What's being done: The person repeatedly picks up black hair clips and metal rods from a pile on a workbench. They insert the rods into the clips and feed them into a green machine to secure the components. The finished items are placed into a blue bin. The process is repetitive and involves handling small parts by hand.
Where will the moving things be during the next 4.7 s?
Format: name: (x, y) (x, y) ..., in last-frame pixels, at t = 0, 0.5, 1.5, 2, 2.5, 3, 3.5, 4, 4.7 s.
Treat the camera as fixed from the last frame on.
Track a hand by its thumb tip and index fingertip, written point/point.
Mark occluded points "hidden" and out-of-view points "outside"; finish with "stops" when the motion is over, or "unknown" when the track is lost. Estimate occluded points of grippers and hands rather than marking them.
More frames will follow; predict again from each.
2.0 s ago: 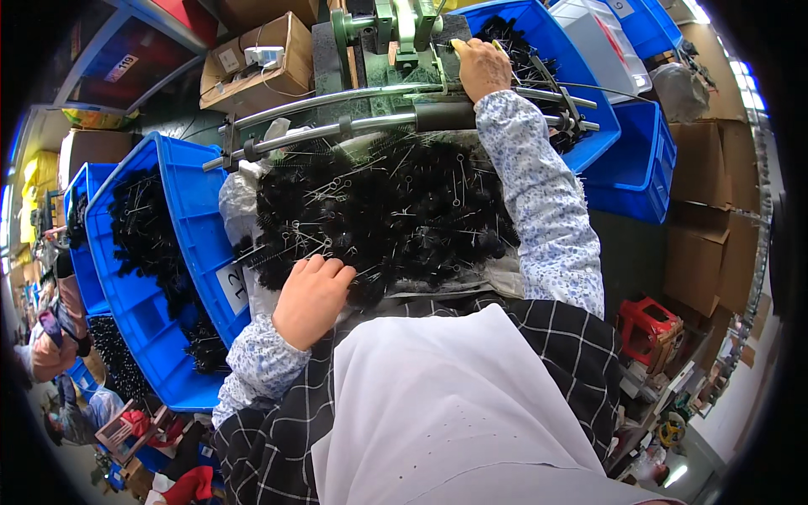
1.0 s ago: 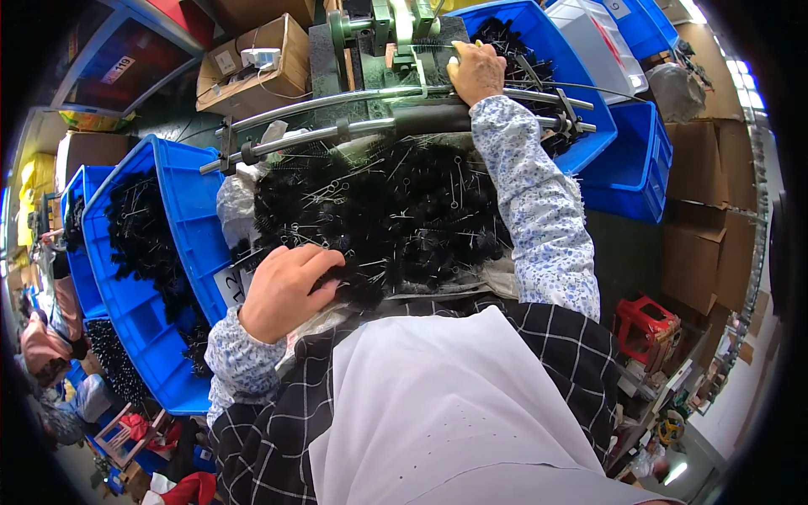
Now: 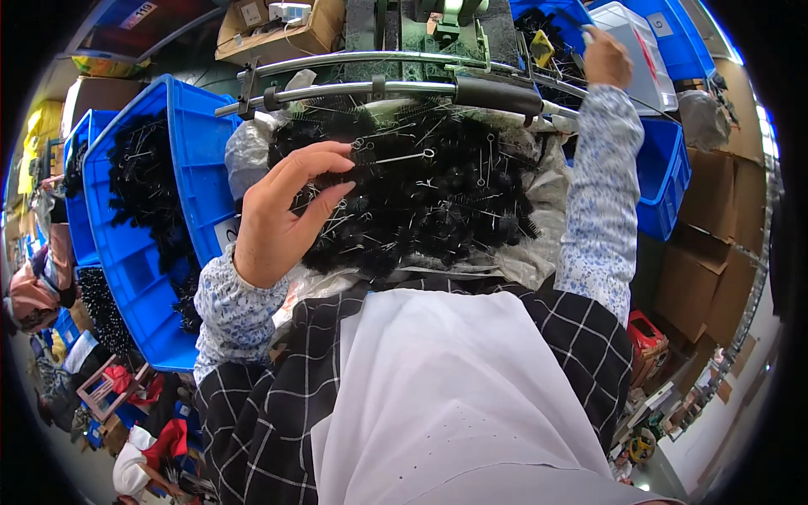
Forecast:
black bristle brush with wire handle: (374, 160) (442, 47) (478, 19) (497, 24) hidden hidden hidden hidden hidden
black bristle brush with wire handle: hidden hidden (342, 232) (338, 224) (418, 148) (389, 185) (477, 23) (468, 17) (448, 23)
left hand: (340, 189)/(342, 164) (345, 225)/(366, 185) (348, 233)/(361, 230) (331, 223)/(344, 216) (391, 179)/(395, 189) (369, 193)/(367, 188) (336, 208)/(335, 214) (357, 209)/(352, 211) (345, 205)/(340, 210)
right hand: (582, 32)/(586, 27) (456, 61)/(452, 47) (494, 33)/(487, 17) (513, 28)/(511, 14) (468, 138)/(456, 110) (408, 196)/(392, 171) (497, 30)/(486, 23) (493, 31)/(479, 18) (466, 34)/(470, 29)

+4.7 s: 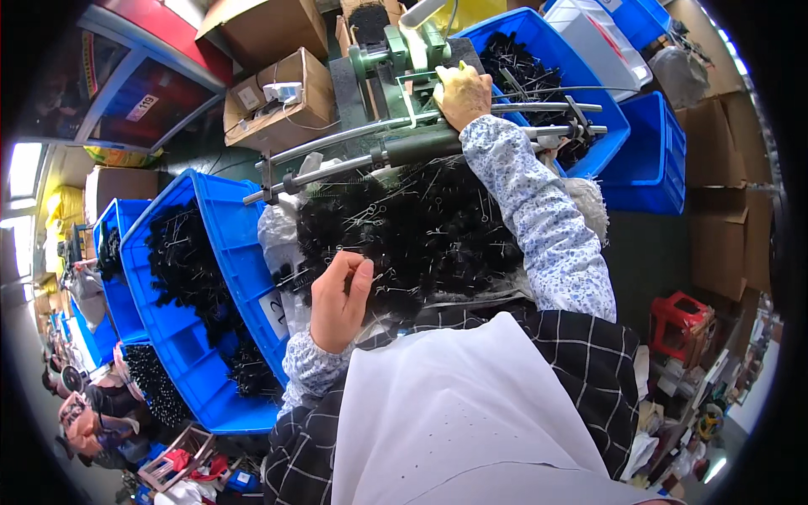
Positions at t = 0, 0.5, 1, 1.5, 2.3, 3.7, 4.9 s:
black bristle brush with wire handle: (424, 80) (473, 68) hidden hidden hidden hidden hidden
white woven sack: (511, 285) (511, 285) (511, 285) (541, 280) (532, 281) (535, 281) (554, 258)
left hand: (369, 264)/(366, 268) (356, 262)/(356, 267) (377, 254)/(373, 260) (384, 261)/(378, 268) (387, 262)/(384, 268) (410, 181)/(420, 150) (425, 178)/(409, 178)
right hand: (442, 86)/(444, 80) (499, 67)/(491, 62) (547, 148)/(539, 145) (486, 155)/(482, 144) (470, 151)/(479, 137) (467, 146)/(464, 125) (596, 170)/(591, 171)

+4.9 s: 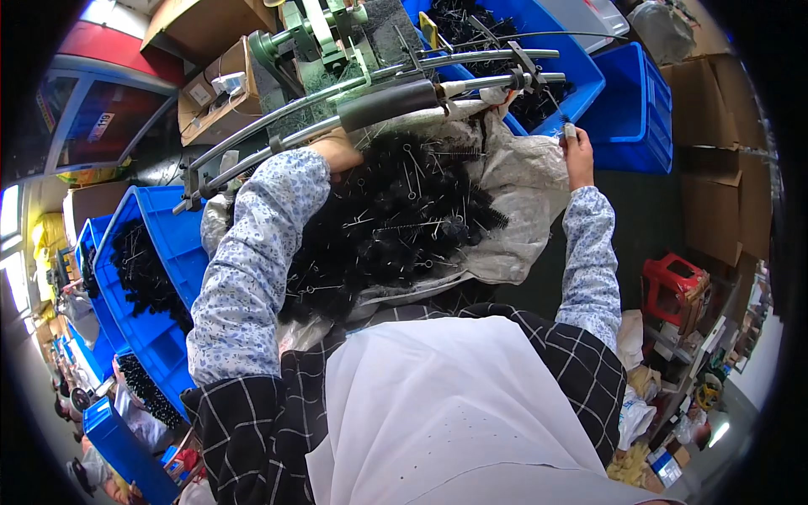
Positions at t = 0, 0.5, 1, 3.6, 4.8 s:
white woven sack: (515, 234) (514, 237) (493, 263) (454, 278) (454, 278)
black bristle brush with wire handle: hidden hidden hidden (252, 248) (369, 35)
left hand: (357, 155)/(342, 157) (353, 191)/(338, 156) (350, 174)/(343, 142) unknown
right hand: (566, 128)/(561, 129) (557, 101)/(560, 101) (410, 126)/(404, 106) (267, 264)/(251, 234) (392, 37)/(379, 28)

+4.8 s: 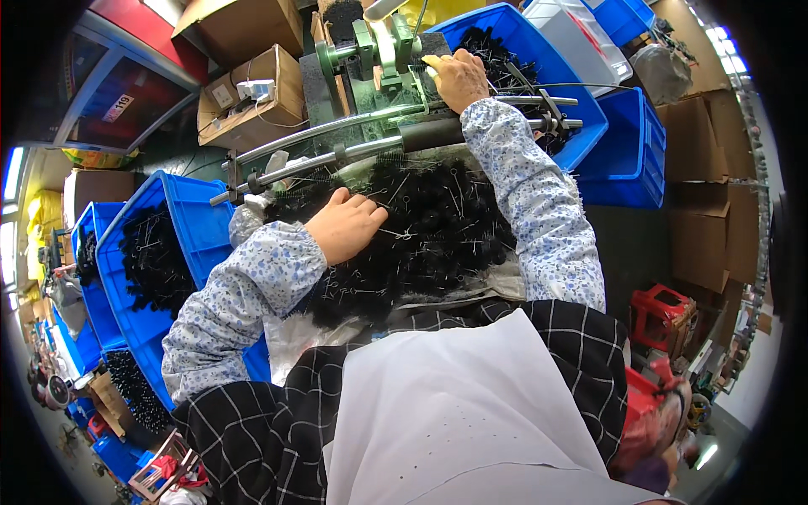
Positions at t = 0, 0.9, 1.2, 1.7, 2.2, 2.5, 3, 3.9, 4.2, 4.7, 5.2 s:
black bristle brush with wire handle: (417, 66) (410, 71) (392, 73) (442, 63) hidden hidden hidden hidden hidden hidden hidden
black bristle brush with wire handle: (381, 227) (349, 217) (361, 200) (359, 169) (363, 139) (422, 65) (417, 64) (400, 70) (441, 61) hidden hidden
black bristle brush with wire handle: hidden hidden hidden hidden hidden hidden (304, 219) (311, 169) (321, 166) (362, 149) (422, 65)
left hand: (365, 239)/(377, 221) (355, 225)/(349, 201) (346, 206)/(358, 181) (339, 185)/(356, 158) (349, 158)/(355, 126) (296, 244)/(290, 220) (297, 231)/(298, 210) (308, 177)/(320, 155) (313, 176)/(315, 156) (360, 159)/(359, 133) (303, 249)/(305, 224)
right hand: (437, 70)/(426, 60) (425, 79)/(427, 64) (404, 80)/(407, 72) (465, 59)/(460, 55) (375, 154)/(366, 136) (443, 67)/(434, 59) (438, 68)/(428, 59) (420, 78)/(424, 73) (465, 54)/(463, 53) (369, 158)/(360, 151) (439, 69)/(430, 59)

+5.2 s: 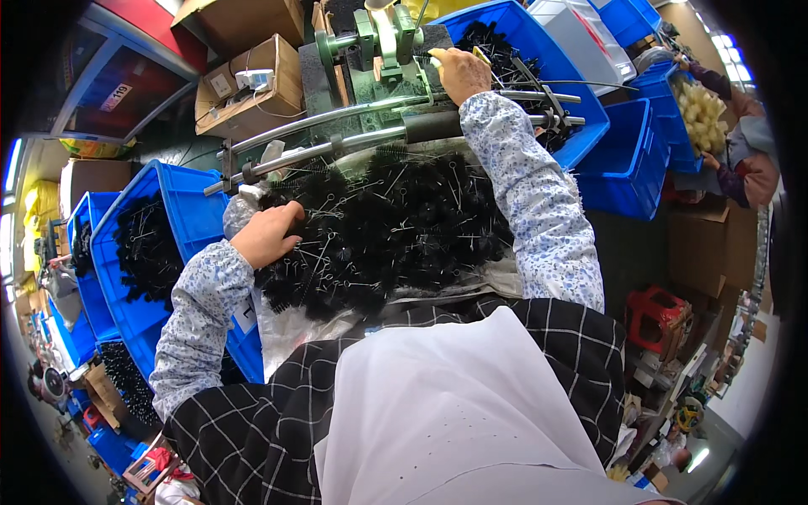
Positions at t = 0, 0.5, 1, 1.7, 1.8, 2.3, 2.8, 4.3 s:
black bristle brush with wire handle: (423, 57) (435, 56) (390, 62) hidden hidden hidden hidden hidden
black bristle brush with wire handle: hidden (293, 205) (316, 170) (344, 146) (365, 136) (429, 59) (425, 50) hidden
black bristle brush with wire handle: hidden hidden hidden hidden hidden hidden (320, 183) (361, 129)
left hand: (298, 240)/(299, 216) (292, 221)/(292, 203) (310, 180)/(316, 157) (326, 159)/(345, 132) (349, 149)/(365, 122) (304, 203)/(310, 177) (311, 193)/(312, 175) (349, 149)/(349, 128)
right hand: (440, 61)/(432, 51) (447, 70)/(456, 52) (403, 69)/(409, 63) (503, 37)/(505, 24) (429, 86)/(424, 69) (449, 61)/(443, 54) (438, 62)/(439, 46) (375, 126)/(370, 114)

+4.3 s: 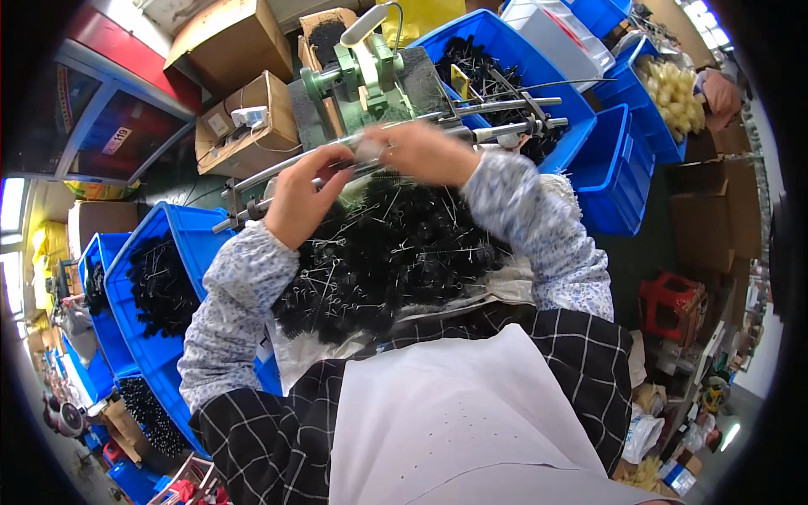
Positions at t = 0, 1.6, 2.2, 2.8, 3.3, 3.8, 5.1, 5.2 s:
black bristle brush with wire handle: (356, 158) (378, 92) hidden hidden hidden hidden hidden hidden
black bristle brush with wire handle: hidden (301, 191) (324, 182) (409, 85) (407, 80) (415, 80) hidden hidden
black bristle brush with wire handle: hidden hidden hidden hidden (303, 227) (276, 205) (357, 154) (388, 109)
left hand: (347, 178)/(345, 158) (296, 205)/(297, 181) (309, 195)/(311, 174) (311, 222)/(311, 193) (293, 232)/(294, 224) (269, 209)/(270, 194) (341, 165)/(338, 146) (319, 200)/(317, 174)
right hand: (369, 154)/(363, 142) (393, 97)/(396, 89) (466, 60)/(460, 56) (424, 91)/(416, 85) (426, 84)/(417, 76) (427, 90)/(429, 77) (367, 159)/(360, 145) (395, 113)/(389, 104)

